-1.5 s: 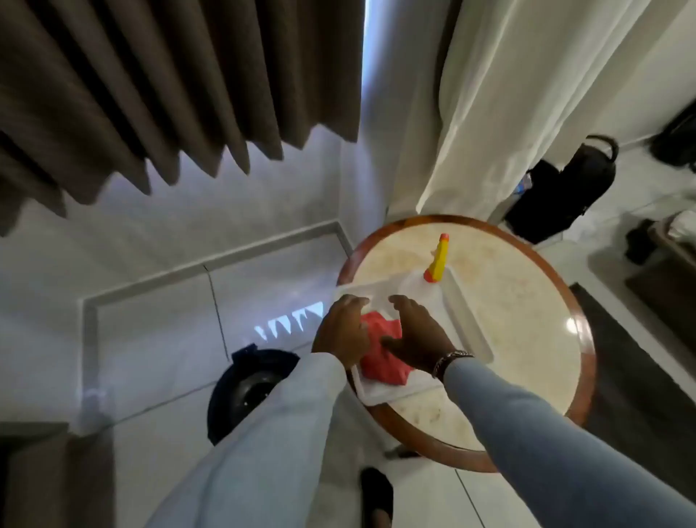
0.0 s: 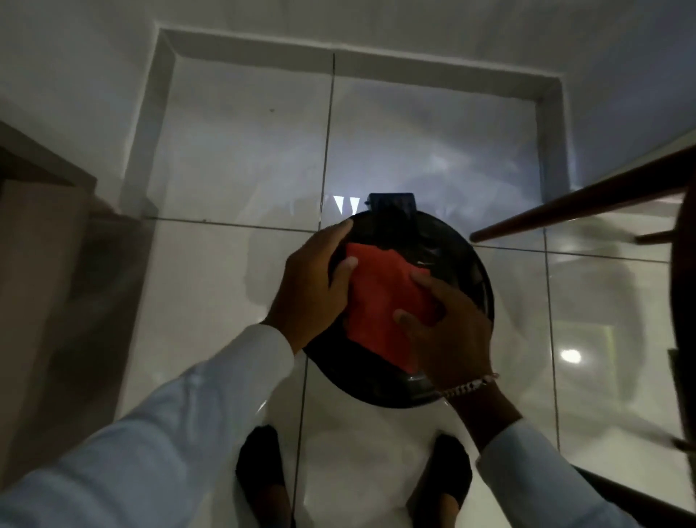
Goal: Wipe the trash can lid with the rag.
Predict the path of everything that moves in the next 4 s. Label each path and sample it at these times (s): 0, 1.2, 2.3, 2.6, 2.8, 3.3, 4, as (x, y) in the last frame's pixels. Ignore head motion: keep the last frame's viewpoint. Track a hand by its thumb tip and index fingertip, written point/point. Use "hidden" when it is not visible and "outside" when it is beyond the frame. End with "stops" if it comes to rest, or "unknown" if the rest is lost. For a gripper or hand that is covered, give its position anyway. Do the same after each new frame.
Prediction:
red cleaning rag: (388, 305) (404, 293) (411, 273) (450, 331) (444, 295) (437, 334) (458, 343)
left hand: (350, 257)/(349, 221) (355, 269)/(351, 231) (363, 274)/(362, 237) (361, 274)/(362, 238) (362, 274)/(365, 236) stops
right hand: (394, 316)/(413, 275) (364, 312)/(372, 277) (378, 288)/(382, 249) (419, 329)/(456, 307) (398, 296)/(422, 269) (393, 327)/(427, 307) (441, 334)/(482, 325)

